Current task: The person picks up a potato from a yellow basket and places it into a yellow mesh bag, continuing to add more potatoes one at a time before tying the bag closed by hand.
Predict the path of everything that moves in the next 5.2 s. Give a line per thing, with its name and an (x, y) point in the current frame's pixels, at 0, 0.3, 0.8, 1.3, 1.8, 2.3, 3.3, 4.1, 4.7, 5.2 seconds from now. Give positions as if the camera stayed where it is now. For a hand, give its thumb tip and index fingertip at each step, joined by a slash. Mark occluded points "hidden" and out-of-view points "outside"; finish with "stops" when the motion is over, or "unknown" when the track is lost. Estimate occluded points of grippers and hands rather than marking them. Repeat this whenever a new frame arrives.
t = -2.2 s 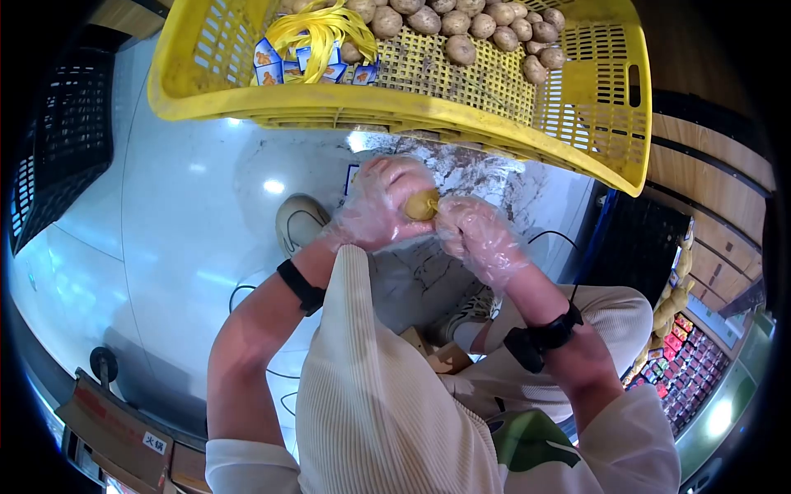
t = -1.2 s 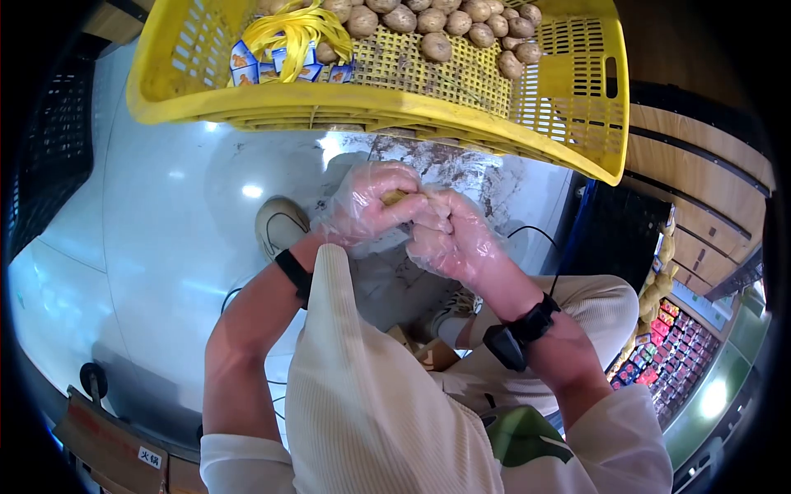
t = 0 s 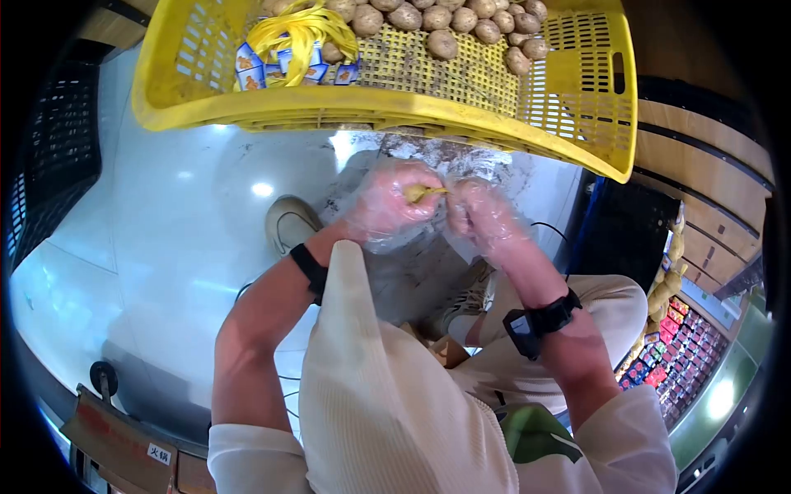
yellow mesh bag of potatoes: (417, 194) (415, 195) (429, 205) (431, 207) (425, 211) (415, 210) (412, 195) (417, 202) (414, 204) (414, 214)
left hand: (434, 197)/(437, 184) (435, 198)/(434, 189) (448, 212)/(443, 193) (444, 215)/(442, 194) (450, 228)/(443, 208) (442, 211)/(440, 208) (445, 196)/(443, 191) (441, 199)/(437, 196) (438, 210)/(432, 206) (438, 204)/(434, 204)
right hand: (456, 180)/(461, 207) (456, 182)/(459, 211) (464, 187)/(461, 206) (453, 203)/(465, 202) (448, 206)/(453, 229) (446, 201)/(440, 218) (434, 187)/(429, 202) (427, 213)/(432, 205) (444, 196)/(440, 205) (440, 198)/(437, 203)

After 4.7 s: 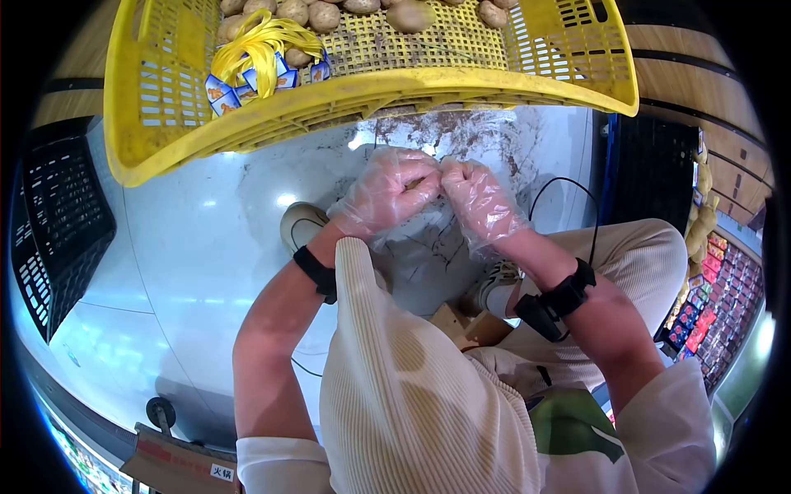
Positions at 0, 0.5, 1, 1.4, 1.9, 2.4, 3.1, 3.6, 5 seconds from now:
yellow mesh bag of potatoes: (414, 184) (418, 194) (425, 193) (430, 188) (433, 175) (433, 177) (435, 192) (437, 195) (444, 174)
left hand: (438, 185)/(431, 183) (438, 179)/(434, 180) (447, 201)/(448, 189) (457, 196)/(458, 186) (456, 183)/(461, 170) (460, 182)/(464, 170) (462, 159)/(457, 165) (465, 169)/(459, 170) (463, 206)/(460, 165)
right hand: (444, 169)/(444, 179) (442, 172)/(441, 177) (442, 187)/(446, 199) (457, 173)/(453, 194) (457, 172)/(462, 190) (467, 163)/(467, 186) (475, 155)/(479, 178) (471, 155)/(472, 175) (477, 174)/(471, 157)

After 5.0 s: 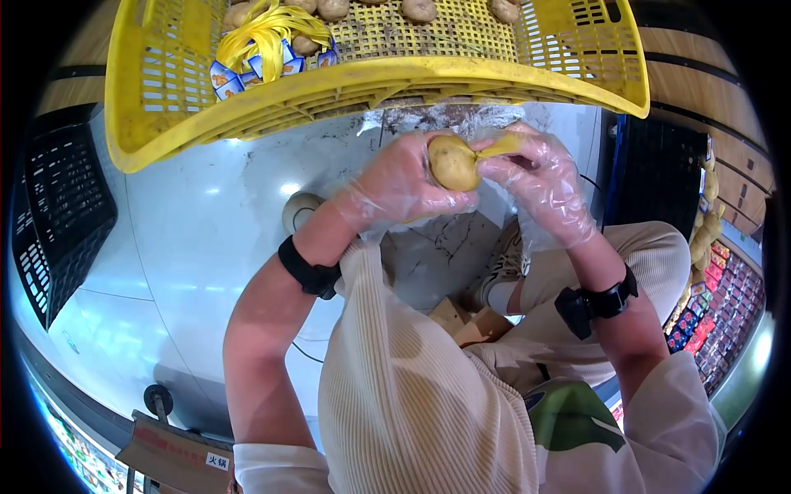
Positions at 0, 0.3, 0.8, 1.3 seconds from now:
yellow mesh bag of potatoes: (451, 167) (456, 164) (461, 164) (479, 163)
left hand: (469, 200)/(468, 158) (475, 199)/(468, 157) (493, 174)/(487, 122) (508, 201)/(508, 139)
right hand: (485, 168)/(479, 150) (486, 163)/(485, 149) (449, 239)/(438, 174) (472, 226)/(452, 165)

